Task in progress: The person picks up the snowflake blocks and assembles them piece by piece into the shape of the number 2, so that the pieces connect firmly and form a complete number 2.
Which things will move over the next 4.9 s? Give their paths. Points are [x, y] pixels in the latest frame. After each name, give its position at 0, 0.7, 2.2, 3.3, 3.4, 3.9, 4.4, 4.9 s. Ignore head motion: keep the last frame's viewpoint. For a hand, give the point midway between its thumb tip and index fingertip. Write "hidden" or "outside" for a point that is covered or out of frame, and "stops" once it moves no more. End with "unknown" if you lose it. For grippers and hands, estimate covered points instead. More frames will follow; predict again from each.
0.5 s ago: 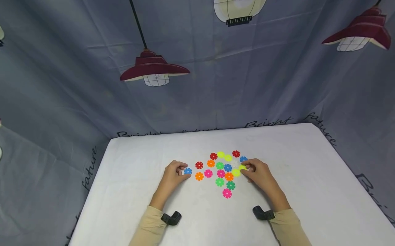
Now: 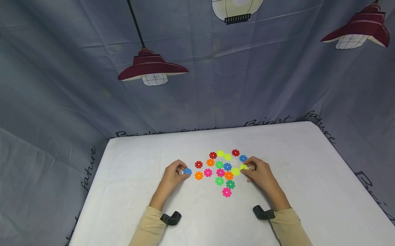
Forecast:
blue snowflake block: [187, 172] [197, 157] [204, 166] [204, 167] [204, 167] [204, 166] [201, 164] [201, 164]
yellow snowflake block: [243, 167] [224, 157] [212, 167] [210, 168] [210, 168] [210, 166] [208, 164] [208, 163]
left hand: [191, 172] [201, 156] [209, 165] [209, 166] [209, 166] [209, 164] [206, 162] [205, 162]
right hand: [247, 168] [230, 159] [218, 169] [217, 171] [216, 171] [217, 169] [225, 175] [233, 186]

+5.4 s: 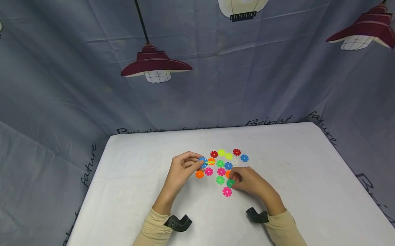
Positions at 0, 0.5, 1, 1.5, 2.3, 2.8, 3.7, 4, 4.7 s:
blue snowflake block: [203, 163] [203, 162] [202, 162] [202, 160] [202, 161] [202, 161] [203, 162] [203, 163] [198, 180]
yellow snowflake block: [210, 163] [209, 162] [210, 162] [209, 160] [210, 161] [210, 161] [210, 162] [210, 162] [204, 174]
dark green snowflake block: [230, 183] [224, 171] [220, 160] [220, 160] [220, 159] [219, 159] [218, 161] [217, 161] [211, 168]
left hand: [208, 161] [207, 161] [207, 160] [207, 160] [207, 160] [207, 159] [208, 160] [208, 161] [213, 169]
right hand: [235, 185] [228, 172] [226, 159] [225, 160] [224, 160] [224, 160] [222, 162] [222, 161] [213, 168]

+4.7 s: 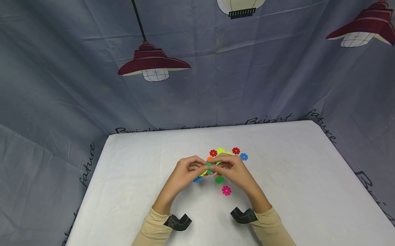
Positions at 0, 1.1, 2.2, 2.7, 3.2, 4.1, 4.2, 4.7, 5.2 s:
orange snowflake block: hidden [229, 173] [216, 164] [215, 164] [214, 164] [213, 167] stops
right hand: [213, 168] [234, 175] [223, 167] [220, 167] [220, 167] [217, 170] stops

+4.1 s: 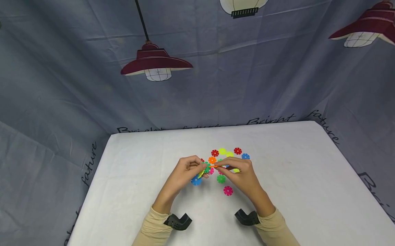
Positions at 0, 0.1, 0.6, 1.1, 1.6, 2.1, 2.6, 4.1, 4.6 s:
light green snowflake block: [221, 179] [221, 179] [221, 179] [221, 179] [221, 179] [221, 179] [220, 170] [220, 164] [218, 163]
right hand: [219, 170] [219, 170] [221, 169] [220, 170] [222, 173] [225, 180] [224, 171] [224, 163] [224, 164]

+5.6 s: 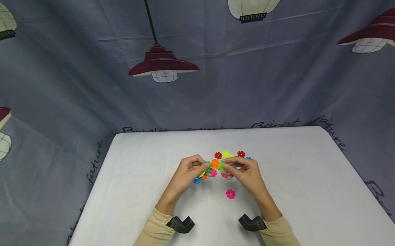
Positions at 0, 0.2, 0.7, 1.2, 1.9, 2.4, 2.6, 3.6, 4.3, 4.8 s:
blue snowflake block: [197, 180] [197, 180] [195, 194] stops
yellow snowflake block: [202, 174] [201, 176] [198, 188] stops
dark green snowflake block: [208, 169] [207, 172] [203, 182] [199, 179] stops
orange snowflake block: [214, 167] [214, 168] [210, 177] [205, 173] [205, 173] [204, 173] [205, 173] [204, 175] stops
light green snowflake block: [223, 167] [222, 168] [217, 176] [212, 169] [210, 169] [210, 169] [210, 168] [210, 170] stops
pink snowflake block: [231, 194] [231, 194] [231, 194] [231, 194] [232, 194] [222, 172] [219, 170] stops
left hand: [213, 167] [213, 168] [219, 175] [214, 170] [214, 169] [214, 169] [213, 169] [214, 170] stops
right hand: [227, 167] [226, 167] [219, 173] [226, 182] [235, 195] [227, 174] [224, 172] [222, 176] stops

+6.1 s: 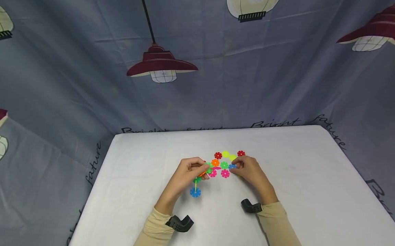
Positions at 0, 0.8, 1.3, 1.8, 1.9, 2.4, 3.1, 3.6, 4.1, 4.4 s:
blue snowflake block: [195, 192] [194, 189] [194, 188] [193, 188] [193, 189] [195, 190] [205, 207] [209, 206] stops
yellow snowflake block: [196, 185] [194, 182] [194, 182] [194, 182] [194, 182] [195, 184] [201, 201] [203, 201] stops
dark green snowflake block: [197, 180] [195, 177] [195, 177] [195, 177] [195, 177] [196, 178] [197, 195] stops
orange snowflake block: [202, 174] [199, 171] [200, 171] [200, 171] [200, 171] [201, 173] [199, 188] stops
light green snowflake block: [208, 168] [205, 164] [206, 165] [206, 165] [206, 165] [207, 166] [202, 181] [200, 179] stops
pink snowflake block: [215, 168] [213, 164] [213, 164] [213, 165] [213, 165] [213, 165] [208, 177] [205, 173] stops
blue snowflake block: [233, 167] [225, 162] [222, 163] [221, 165] [221, 165] [220, 164] [214, 171] [209, 167] stops
right hand: [236, 169] [228, 162] [224, 163] [223, 166] [223, 166] [223, 164] [216, 169] [236, 168] [245, 176] [240, 172]

